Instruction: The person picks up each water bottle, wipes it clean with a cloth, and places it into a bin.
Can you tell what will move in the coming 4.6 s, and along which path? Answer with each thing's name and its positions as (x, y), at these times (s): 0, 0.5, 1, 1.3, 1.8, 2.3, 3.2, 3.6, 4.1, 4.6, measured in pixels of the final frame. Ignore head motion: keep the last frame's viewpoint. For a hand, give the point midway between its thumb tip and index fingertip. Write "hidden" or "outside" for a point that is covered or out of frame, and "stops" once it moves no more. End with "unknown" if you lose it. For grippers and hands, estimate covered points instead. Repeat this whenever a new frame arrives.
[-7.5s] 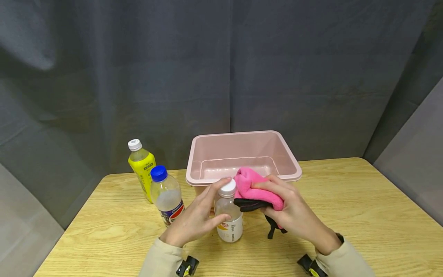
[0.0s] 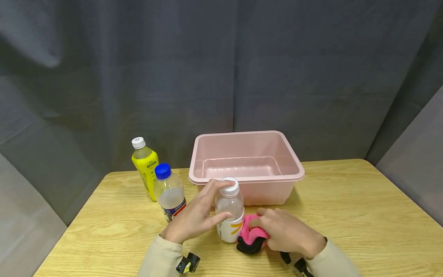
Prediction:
pink cloth with black trim: (253, 233) (258, 205) (259, 190) (257, 196) (253, 232) (253, 231) (259, 189) (257, 191) (256, 211) (252, 231)
right hand: (267, 232) (267, 203) (264, 192) (263, 202) (267, 231) (266, 233) (264, 192) (262, 197) (264, 217) (266, 234)

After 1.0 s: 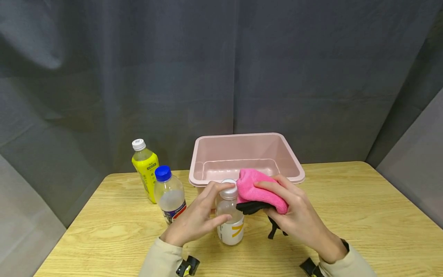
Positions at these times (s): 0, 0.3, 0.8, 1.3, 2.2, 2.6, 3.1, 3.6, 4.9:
pink cloth with black trim: (260, 192) (257, 198) (253, 234) (254, 234) (259, 191) (257, 193) (256, 213) (253, 234) (259, 191)
right hand: (264, 195) (263, 204) (267, 234) (266, 235) (265, 194) (262, 199) (265, 219) (266, 237) (262, 196)

